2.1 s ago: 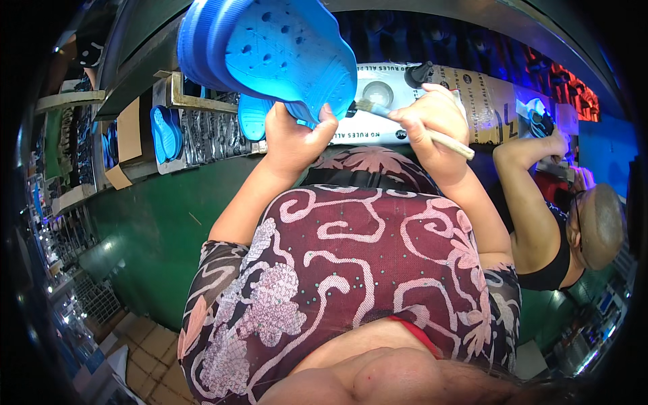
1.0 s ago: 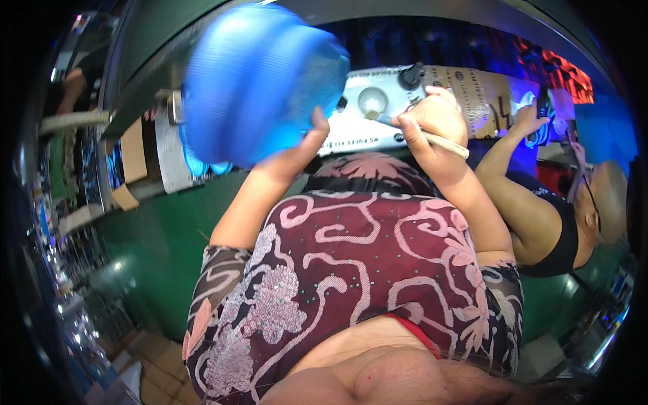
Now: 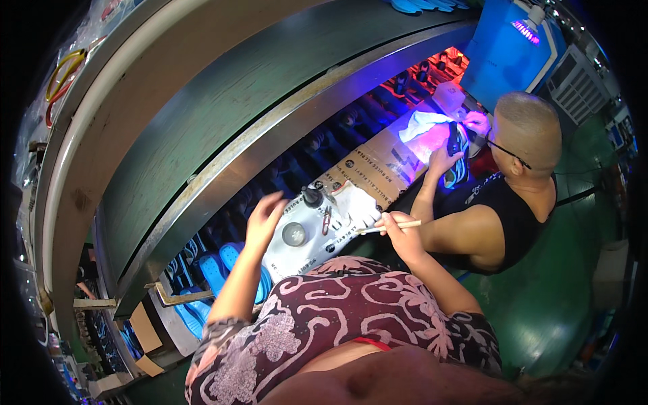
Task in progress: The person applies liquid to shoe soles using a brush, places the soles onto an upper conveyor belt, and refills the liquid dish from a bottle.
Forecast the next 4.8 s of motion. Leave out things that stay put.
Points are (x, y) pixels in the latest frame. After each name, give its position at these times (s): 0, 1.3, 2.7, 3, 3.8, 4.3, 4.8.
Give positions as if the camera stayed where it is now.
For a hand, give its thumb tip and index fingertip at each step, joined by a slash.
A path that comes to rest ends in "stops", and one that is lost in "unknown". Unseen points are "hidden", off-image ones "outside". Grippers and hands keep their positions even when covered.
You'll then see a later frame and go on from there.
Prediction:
wooden-handled brush: (390, 227) (325, 216) (295, 250) (295, 248) (296, 242) (314, 236) (328, 226)
blue shoe sole: (215, 275) (234, 280) (208, 241) (206, 243) (216, 235) (244, 242) (173, 219)
left hand: (283, 205)/(281, 194) (239, 300)/(234, 301) (256, 266)/(233, 253) (252, 267)/(234, 257) (255, 263)/(240, 256) (254, 263)/(239, 246) (238, 255)/(215, 234)
right hand: (384, 215)/(378, 226) (316, 221)/(319, 219) (282, 248)/(288, 251) (281, 248)/(288, 249) (281, 245)/(290, 245) (272, 244)/(281, 247) (308, 222)/(319, 226)

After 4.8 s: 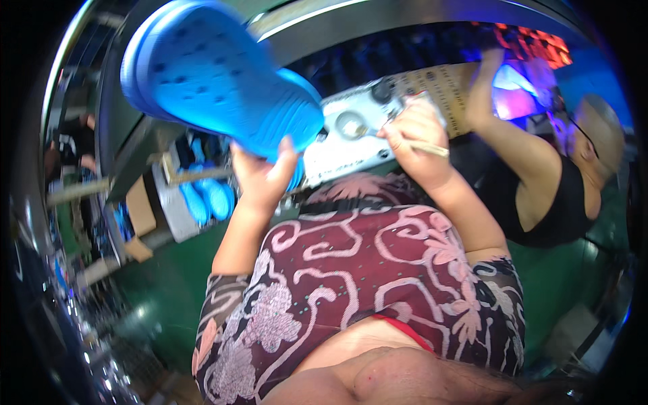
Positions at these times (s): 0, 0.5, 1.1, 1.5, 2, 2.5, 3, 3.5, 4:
wooden-handled brush: (405, 142) (441, 154) (421, 144) (402, 140) (394, 135) (361, 155) (367, 149) (368, 152) (362, 151)
blue shoe sole: (223, 86) outside hidden hidden hidden hidden hidden hidden hidden
blue shoe sole: hidden hidden (263, 152) (272, 156) (246, 164) (250, 117) (253, 115) (257, 134) (270, 146)
left hand: (290, 141)/(266, 112) outside (263, 160)/(251, 147) (265, 172)/(253, 169) (286, 184)/(268, 168) (298, 154)/(275, 133) (298, 153)/(276, 132) (302, 152)/(292, 136) (298, 156)/(297, 130)
right hand: (385, 129)/(394, 137) (435, 137)/(430, 146) (412, 133)/(408, 141) (393, 131)/(388, 140) (386, 119)/(379, 132) (341, 151)/(349, 153) (346, 144)/(358, 146) (350, 150)/(357, 152) (338, 149)/(349, 151)

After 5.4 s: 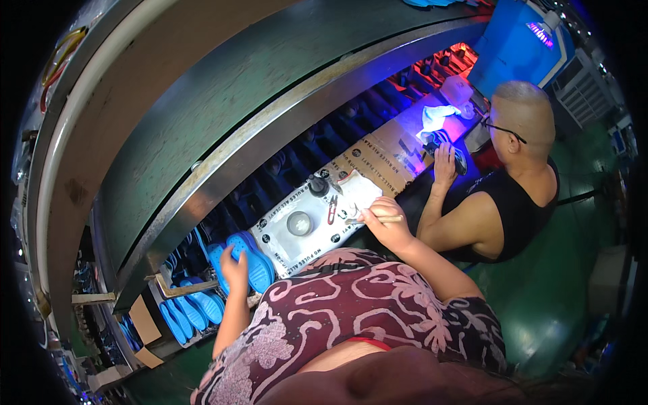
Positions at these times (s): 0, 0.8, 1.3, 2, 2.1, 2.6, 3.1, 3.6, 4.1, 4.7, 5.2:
wooden-handled brush: (375, 220) (362, 217) (371, 210) (334, 232) (336, 231) (339, 225) (335, 235) (343, 232) (397, 216) (400, 216) (366, 209)
blue shoe sole: (221, 265) (250, 264) (235, 274) (247, 211) (247, 210) (251, 212) (256, 214) (276, 214) (298, 180) (400, 5) hidden
left hand: (242, 253)/(230, 245) (258, 276)/(240, 278) (254, 292)/(244, 288) (283, 239)/(256, 229) (283, 239)/(257, 229) (283, 238)/(258, 227) (287, 237)/(265, 229) (293, 237)/(270, 224) (299, 220)/(304, 184) (321, 176)/(323, 163) (269, 280)/(258, 278)
right hand: (364, 210)/(366, 218) (350, 208)/(352, 217) (359, 203)/(358, 214) (321, 232)/(328, 232) (322, 231)/(329, 230) (322, 228)/(330, 227) (321, 235)/(327, 235) (326, 229)/(333, 231) (381, 204)/(379, 215) (393, 202)/(389, 213) (353, 204)/(352, 213)

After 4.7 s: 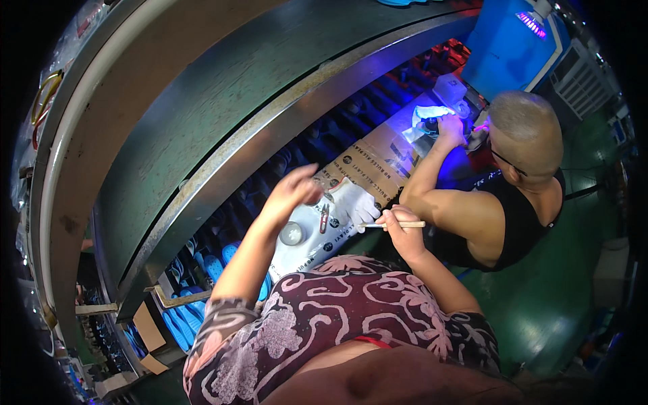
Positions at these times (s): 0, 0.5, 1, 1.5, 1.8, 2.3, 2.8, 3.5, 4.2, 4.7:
wooden-handled brush: (393, 225) (357, 216) (318, 223) (318, 222) (322, 217) (309, 252) (304, 254) (309, 256) (311, 259) (358, 234)
blue shoe sole: (233, 255) (253, 267) (248, 275) (210, 303) (202, 280) (213, 246) (214, 252) (215, 262) (241, 278) (242, 221)
left hand: (310, 184)/(311, 169) (259, 284)/(248, 283) (257, 294)/(263, 289) (251, 312)/(243, 302) (247, 284)/(237, 277) (266, 262)/(247, 249) (265, 266)/(246, 254) (262, 267)/(244, 252) (262, 268)/(248, 252) (263, 262)/(259, 222)
right hand: (386, 211)/(381, 221) (344, 211)/(343, 220) (311, 227)/(314, 225) (311, 226)/(313, 224) (315, 212)/(315, 217) (299, 249)/(302, 252) (291, 252)/(297, 254) (293, 257)/(302, 256) (287, 260)/(298, 259) (340, 228)/(347, 234)

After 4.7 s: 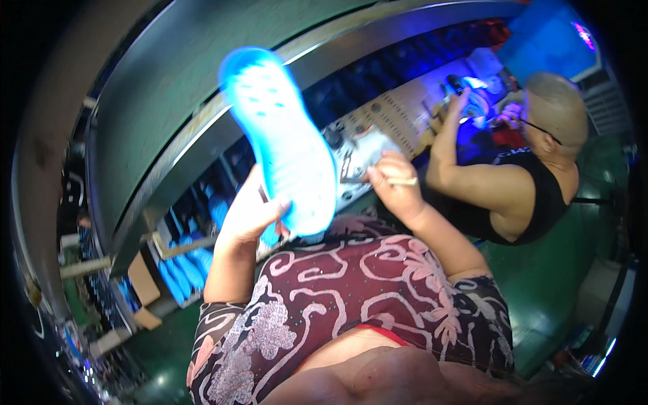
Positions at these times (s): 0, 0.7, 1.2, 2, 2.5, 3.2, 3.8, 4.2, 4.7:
wooden-handled brush: (387, 180) (390, 179) (360, 178) (337, 195) (341, 193) (338, 200) (369, 182) (401, 182) (400, 183)
blue shoe sole: (281, 142) outside hidden hidden hidden hidden hidden hidden hidden
blue shoe sole: (220, 213) (220, 213) (235, 224) (217, 210) (231, 193) (234, 196) (206, 177) (365, 52) outside
left hand: (291, 195)/(286, 154) (268, 163)/(274, 160) (243, 237)/(239, 236) (272, 211)/(261, 199) (279, 209)/(268, 197) (282, 207)/(271, 200) (257, 197)/(237, 180) (341, 73)/(356, 69) (290, 172)/(295, 166)
right hand: (369, 171)/(375, 179) (380, 169)/(379, 178) (349, 174)/(349, 181) (325, 190)/(329, 195) (327, 188)/(333, 194) (323, 202)/(331, 200) (355, 172)/(358, 182) (392, 169)/(389, 180) (395, 168)/(390, 178)

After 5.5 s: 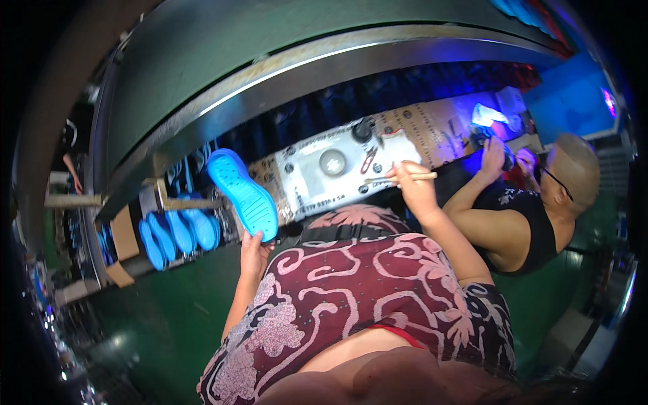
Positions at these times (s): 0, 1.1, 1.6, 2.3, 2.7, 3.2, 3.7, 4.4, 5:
wooden-handled brush: (402, 177) (352, 177) (353, 180) (352, 176) (408, 173) (414, 181) (396, 179) (386, 168) (350, 179)
blue shoe sole: (243, 194) (249, 142) (243, 147) (239, 149) (252, 101) outside outside hidden hidden
blue shoe sole: hidden (246, 197) (246, 197) (246, 197) (246, 197) (246, 197) (246, 197) (206, 237) (246, 154)
left hand: (260, 228)/(260, 221) (294, 178)/(283, 166) (293, 178)/(286, 166) (294, 173)/(289, 165) (296, 165)/(288, 136) (430, 10)/(434, 19) (239, 213)/(224, 220) (267, 234)/(264, 224) (284, 178)/(270, 165)
right hand: (396, 165)/(389, 176) (340, 168)/(342, 175) (338, 178)/(344, 180) (341, 166)/(346, 174) (395, 156)/(390, 169) (415, 165)/(406, 176) (392, 165)/(385, 176) (383, 153)/(377, 164) (336, 176)/(340, 180)

